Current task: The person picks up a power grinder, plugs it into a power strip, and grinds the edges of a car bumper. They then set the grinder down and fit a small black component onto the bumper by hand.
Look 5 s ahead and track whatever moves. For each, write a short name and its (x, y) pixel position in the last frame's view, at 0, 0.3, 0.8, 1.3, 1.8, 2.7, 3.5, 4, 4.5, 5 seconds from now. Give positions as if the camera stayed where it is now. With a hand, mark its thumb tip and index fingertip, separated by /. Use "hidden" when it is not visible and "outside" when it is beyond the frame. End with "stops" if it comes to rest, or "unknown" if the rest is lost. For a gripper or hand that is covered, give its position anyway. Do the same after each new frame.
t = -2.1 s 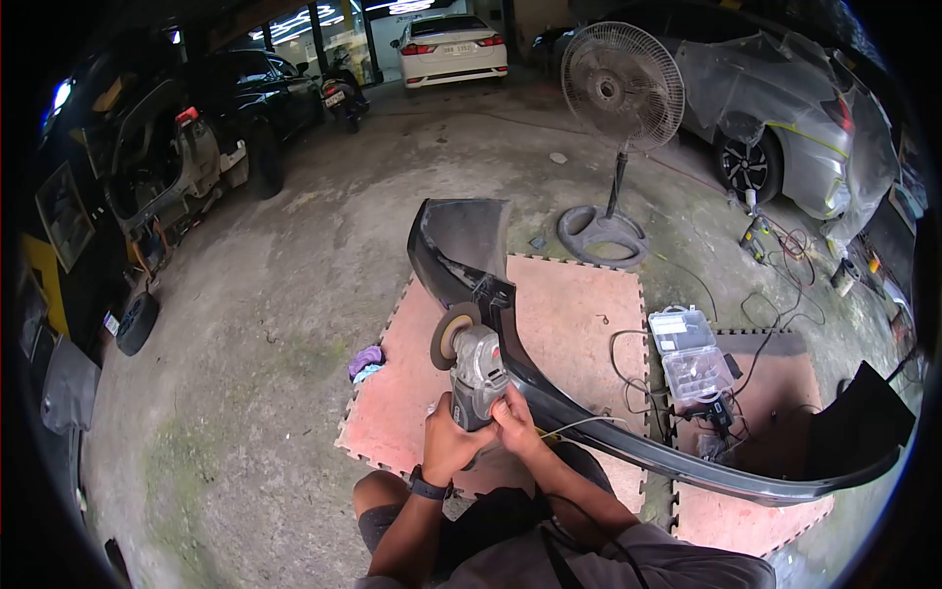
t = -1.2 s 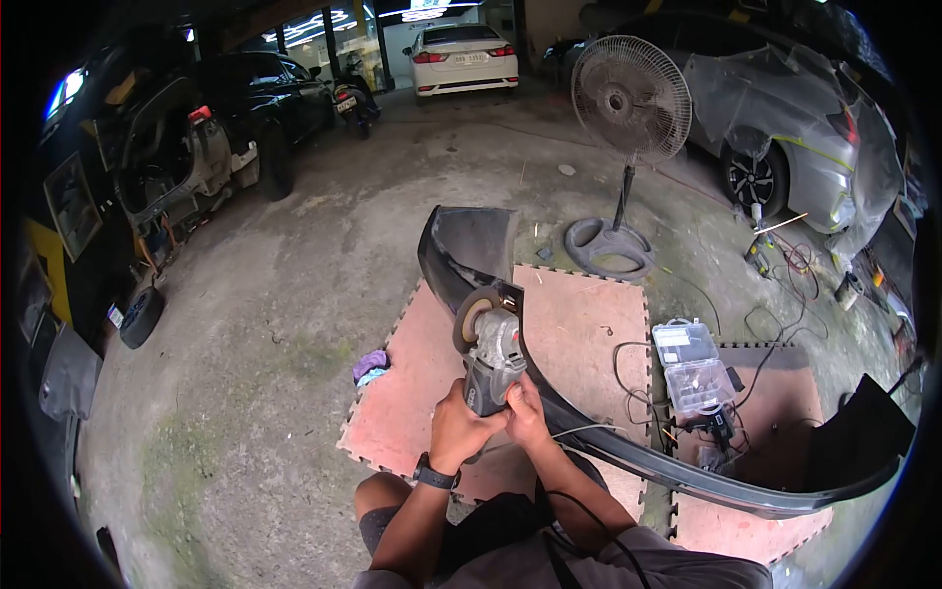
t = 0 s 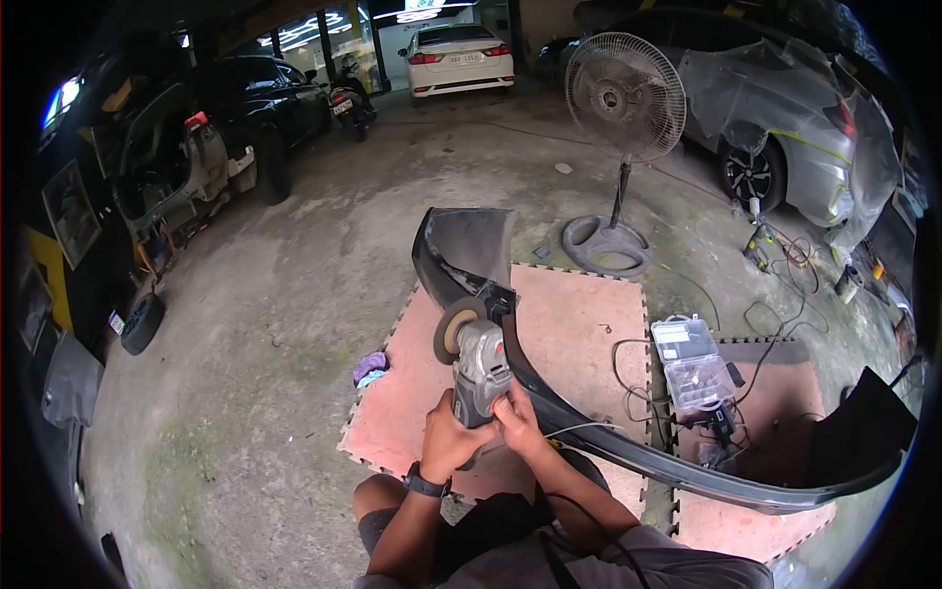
grey angle grinder: (477, 367) (475, 378) (476, 373) (480, 365) (479, 365) (487, 350) (478, 349) (490, 363) (562, 296) (551, 289)
left hand: (496, 418)/(468, 396) (493, 426)/(468, 405) (492, 424)/(467, 401) (494, 420)/(466, 399) (495, 422)/(462, 401) (505, 407)/(470, 386) (493, 412)/(480, 385) (522, 428)/(514, 392) (601, 320)/(619, 318) (576, 296)/(607, 298)
right hand: (500, 395)/(487, 367) (496, 405)/(482, 380) (496, 402)/(484, 379) (503, 393)/(487, 365) (503, 396)/(485, 367) (511, 373)/(490, 354) (498, 375)/(488, 369) (511, 392)/(513, 376) (578, 266)/(578, 286) (553, 252)/(561, 275)

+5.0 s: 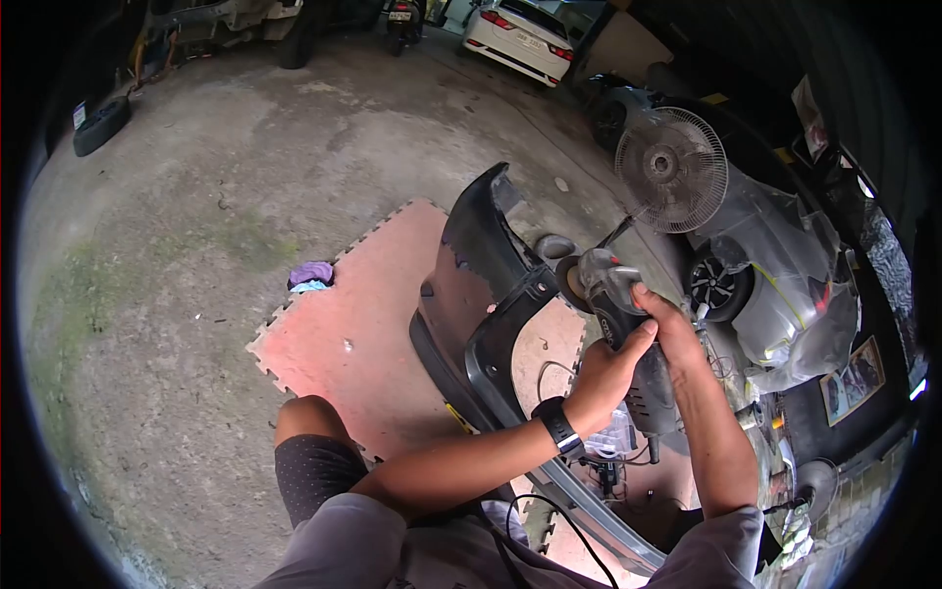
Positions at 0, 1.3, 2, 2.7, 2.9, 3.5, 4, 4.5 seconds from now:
grey angle grinder: (617, 305) (602, 295) (598, 289) (605, 298) (600, 300) (551, 371) (526, 344) (527, 334)
left hand: (648, 324)/(651, 334) (631, 312)/(641, 326) (624, 310)/(635, 321) (628, 330)/(639, 331) (621, 336)/(632, 337) (553, 438)/(541, 386) (532, 408)/(514, 368) (533, 397)/(513, 357)
right hand: (640, 278)/(624, 297) (624, 268)/(615, 289) (617, 265)/(611, 288) (621, 286)/(624, 304) (612, 294)/(620, 307) (572, 405)/(558, 374) (556, 377)/(527, 355) (555, 366)/(527, 347)

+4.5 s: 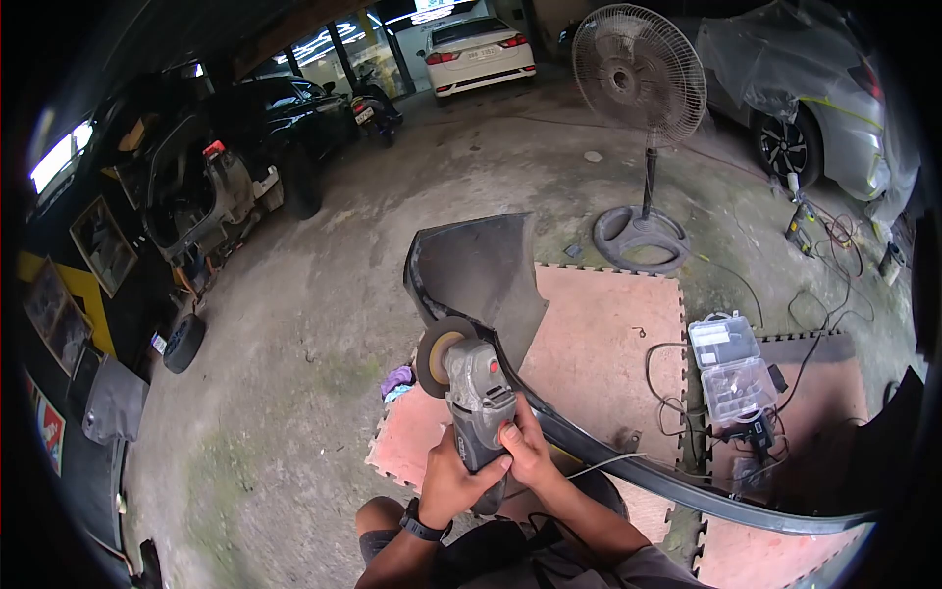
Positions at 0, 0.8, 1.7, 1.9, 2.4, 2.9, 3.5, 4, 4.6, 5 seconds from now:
grey angle grinder: (475, 396) (472, 399) (461, 424) (465, 411) (459, 430) (461, 429) (464, 421) (422, 439) (406, 437) (413, 442)
left hand: (509, 455)/(479, 421) (505, 454)/(476, 422) (493, 473)/(469, 438) (492, 464)/(475, 428) (488, 477)/(463, 440) (488, 480)/(465, 442) (487, 475)/(459, 433) (458, 472)/(440, 444) (434, 464)/(432, 450) (441, 480)/(433, 455)
right hand: (504, 422)/(494, 404) (503, 425)/(488, 404) (483, 451)/(478, 427) (488, 440)/(483, 416) (481, 456)/(477, 434) (480, 457)/(477, 436) (478, 457)/(475, 426) (430, 450)/(439, 435) (413, 439)/(423, 436) (421, 460)/(421, 447)

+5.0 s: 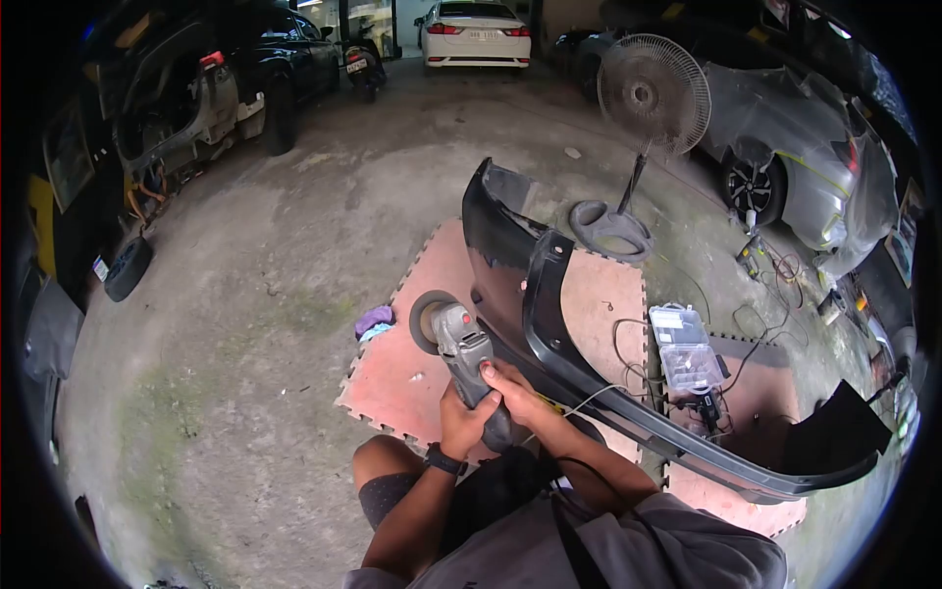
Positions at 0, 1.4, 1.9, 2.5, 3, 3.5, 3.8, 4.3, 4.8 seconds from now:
grey angle grinder: (465, 350) (534, 343) (539, 342) (530, 334) (531, 332) (526, 335) (522, 334) (518, 328) (515, 328)
left hand: (493, 390)/(480, 367) (557, 398)/(559, 373) (544, 381)/(557, 370) (524, 346)/(541, 358) (531, 345)/(542, 357) (529, 347)/(537, 363) (525, 344)/(535, 363) (513, 338)/(527, 361) (513, 337)/(527, 360)
right hand: (484, 364)/(466, 359) (541, 378)/(549, 350) (543, 377)/(567, 341) (532, 370)/(560, 338) (535, 367)/(560, 338) (532, 368)/(556, 345) (526, 367)/(553, 342) (518, 366)/(551, 342) (519, 362)/(549, 342)

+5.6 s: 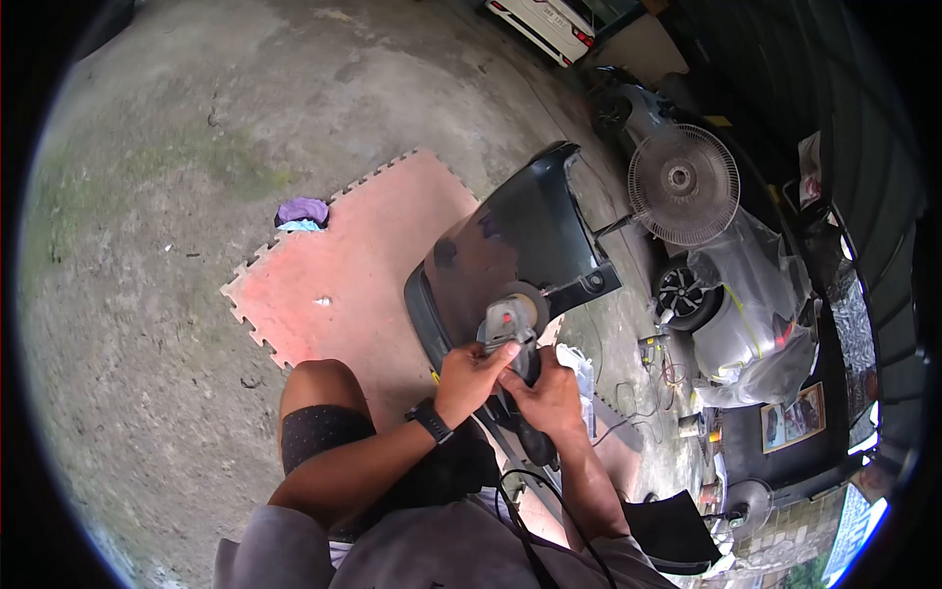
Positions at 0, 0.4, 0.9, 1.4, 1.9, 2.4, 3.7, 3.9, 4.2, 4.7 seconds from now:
grey angle grinder: (511, 330) (510, 322) (502, 329) (488, 355) (501, 333) (492, 322) (496, 324) (474, 339) (490, 344) (520, 327)
left hand: (513, 340)/(500, 365) (511, 331)/(499, 356) (504, 335)/(494, 359) (488, 369)/(477, 378) (472, 414)/(467, 361) (452, 389)/(453, 348) (459, 393)/(462, 350) (440, 399)/(441, 355) (456, 409)/(455, 364) (483, 403)/(480, 365)
right hand: (505, 369)/(539, 361) (505, 360)/(540, 357) (494, 366)/(533, 360) (486, 390)/(515, 373) (514, 381)/(511, 342) (503, 366)/(489, 328) (501, 365)/(486, 332) (471, 365)/(458, 339) (496, 375)/(480, 343) (533, 370)/(510, 332)

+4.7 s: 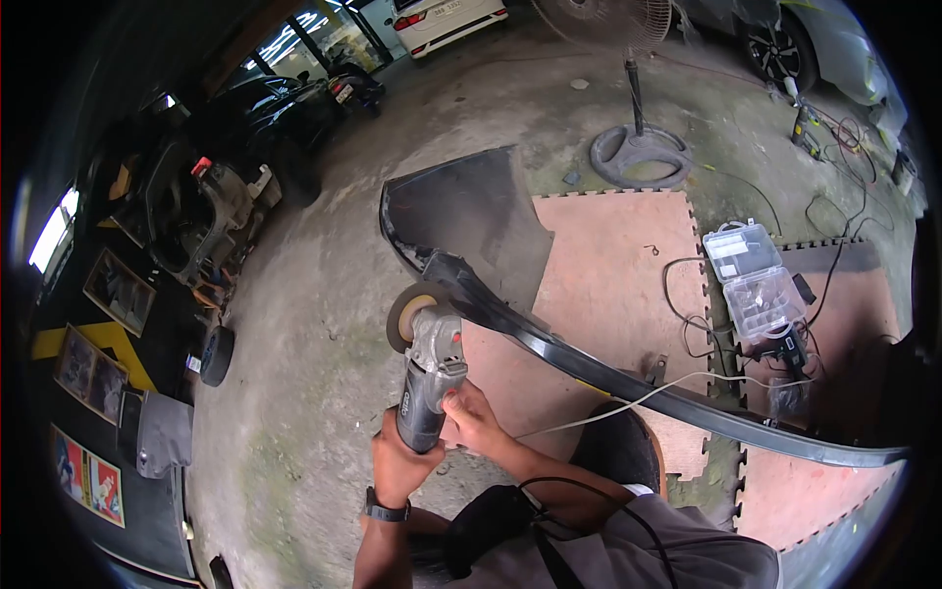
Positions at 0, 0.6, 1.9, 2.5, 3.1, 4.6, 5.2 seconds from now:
grey angle grinder: (431, 364) (428, 371) (422, 368) (430, 373) (447, 378) (478, 343) (482, 349)
left hand: (440, 437)/(410, 413) (437, 444)/(407, 419) (427, 443)/(399, 414) (432, 445)/(405, 418) (446, 450)/(417, 422) (562, 422)/(575, 401) (562, 434)/(582, 403)
right hand: (446, 395)/(430, 371) (440, 401)/(428, 377) (433, 404)/(419, 381) (439, 407)/(424, 389) (457, 406)/(441, 395) (471, 393)/(481, 347) (477, 394)/(485, 356)

